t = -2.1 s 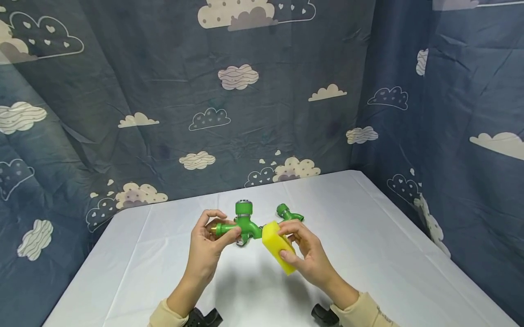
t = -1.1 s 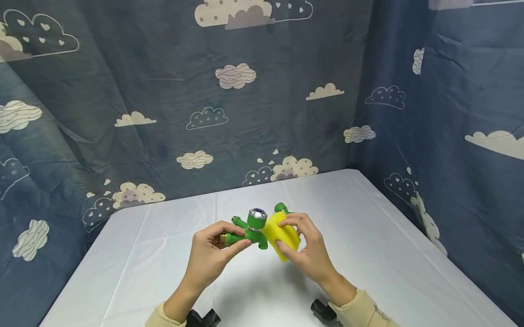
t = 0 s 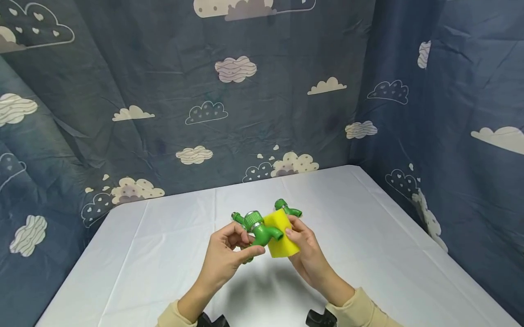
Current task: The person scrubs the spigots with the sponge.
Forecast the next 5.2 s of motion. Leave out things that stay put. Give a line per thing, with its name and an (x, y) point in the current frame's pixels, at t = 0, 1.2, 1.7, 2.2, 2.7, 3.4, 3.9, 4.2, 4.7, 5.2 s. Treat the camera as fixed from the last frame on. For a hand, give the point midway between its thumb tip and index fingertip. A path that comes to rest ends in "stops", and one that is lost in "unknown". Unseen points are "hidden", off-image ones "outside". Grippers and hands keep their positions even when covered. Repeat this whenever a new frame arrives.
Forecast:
yellow sponge: (281, 234) (275, 251) (265, 241) (266, 231) (265, 223) (297, 215) (299, 216) (299, 216) stops
green spigot with plain spout: (260, 234) (242, 230) (252, 227) (241, 227) (222, 234) (167, 233) (172, 228) (176, 228) (171, 228) (171, 228)
left hand: (264, 243) (256, 224) (253, 223) (246, 224) (227, 227) (182, 217) (191, 215) (194, 216) (213, 204) (244, 216)
right hand: (287, 225) (280, 241) (269, 247) (269, 236) (270, 228) (300, 219) (301, 218) (302, 218) (304, 217) (307, 216)

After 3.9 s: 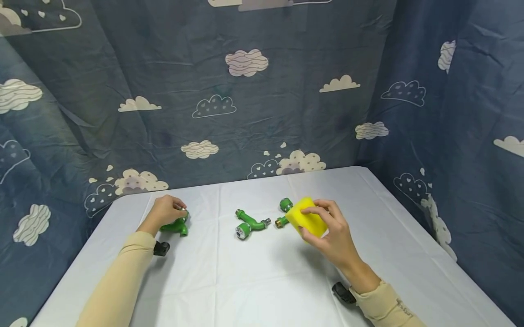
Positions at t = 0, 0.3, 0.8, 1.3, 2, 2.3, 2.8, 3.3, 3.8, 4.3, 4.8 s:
yellow sponge: (307, 218) (307, 218) (309, 217) (311, 217) (311, 217) (311, 217) (284, 239) (290, 230) (284, 243) (293, 232) (286, 240)
green spigot with chrome nozzle: (251, 223) (251, 223) (251, 223) (251, 223) (253, 224) (252, 214) (263, 234) (272, 261) (267, 266) stops
left hand: (195, 211) (198, 212) (218, 201) (249, 215) (256, 227) (252, 216) (260, 231) (270, 237) (267, 237) (264, 236) (268, 235)
right hand: (310, 220) (311, 221) (313, 219) (315, 218) (314, 219) (314, 219) (289, 245) (295, 236) (289, 248) (297, 238) (292, 245)

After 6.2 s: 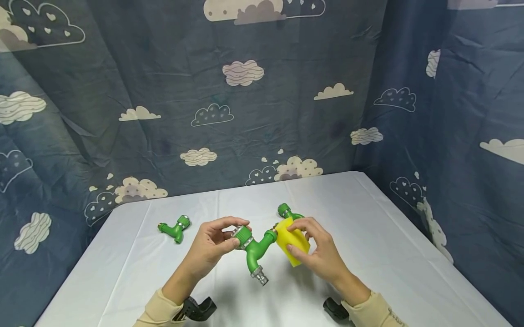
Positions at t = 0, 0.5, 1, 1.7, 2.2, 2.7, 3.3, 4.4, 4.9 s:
yellow sponge: (292, 241) (286, 246) (286, 248) (293, 236) (280, 252) (293, 234) (280, 248) (294, 248) (278, 251)
green spigot with chrome nozzle: (255, 251) (260, 243) (267, 252) (265, 263) (264, 255) (262, 254) (258, 257) (282, 244) (266, 226)
left hand: (254, 232) (261, 231) (267, 241) (265, 245) (265, 236) (261, 236) (261, 236) (270, 247) (268, 233)
right hand: (296, 237) (293, 247) (291, 249) (297, 238) (285, 255) (297, 238) (287, 252) (297, 228) (286, 252)

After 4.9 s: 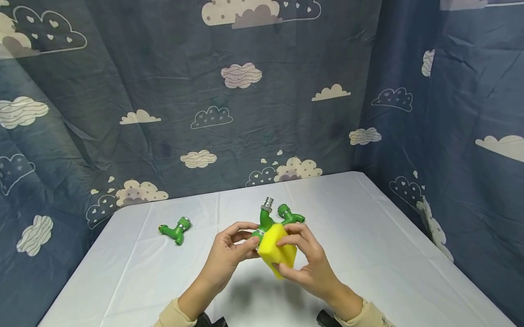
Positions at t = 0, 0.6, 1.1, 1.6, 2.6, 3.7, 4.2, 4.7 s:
yellow sponge: (277, 250) (288, 235) (285, 239) (293, 232) (289, 238) (278, 254) (287, 241) (287, 242)
green spigot with chrome nozzle: (265, 225) (263, 226) (261, 236) (263, 247) (258, 254) (260, 253) (270, 237) (267, 243)
left hand: (267, 232) (266, 229) (266, 236) (261, 242) (259, 239) (260, 233) (280, 245) (277, 245)
right hand: (285, 251) (294, 236) (291, 240) (296, 232) (294, 239) (285, 255) (293, 243) (293, 244)

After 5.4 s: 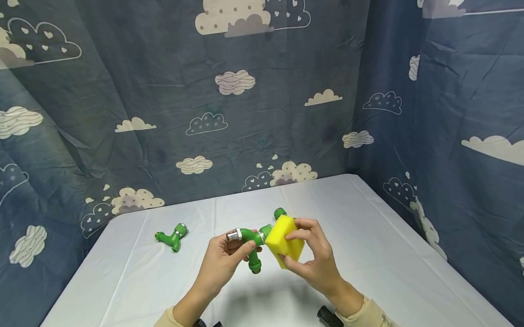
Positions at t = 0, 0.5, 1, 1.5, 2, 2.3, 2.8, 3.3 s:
yellow sponge: (285, 241) (292, 231) (284, 237) (286, 245) (290, 241) (289, 249) (283, 250) (279, 253)
left hand: (266, 239) (263, 241) (264, 244) (260, 238) (255, 237) (259, 241) (257, 239) (252, 239)

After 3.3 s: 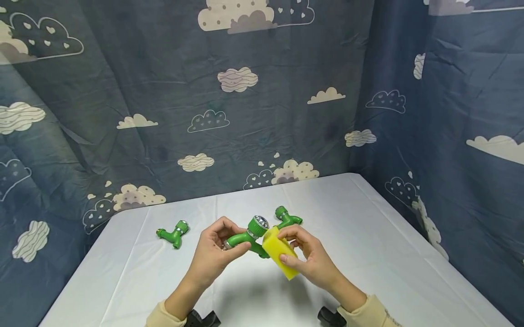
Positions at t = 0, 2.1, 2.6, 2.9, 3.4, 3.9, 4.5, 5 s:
yellow sponge: (280, 252) (303, 238) (291, 236) (284, 241) (283, 245) (279, 256) (286, 243) (276, 257)
green spigot with chrome nozzle: (249, 239) (249, 244) (250, 248) (250, 253) (247, 245) (242, 233) (247, 243) (251, 238)
left hand: (254, 238) (257, 241) (259, 244) (258, 247) (252, 241) (242, 224) (255, 224) (252, 227)
right hand: (286, 244) (310, 230) (297, 235) (292, 238) (291, 245) (285, 253) (294, 240) (284, 254)

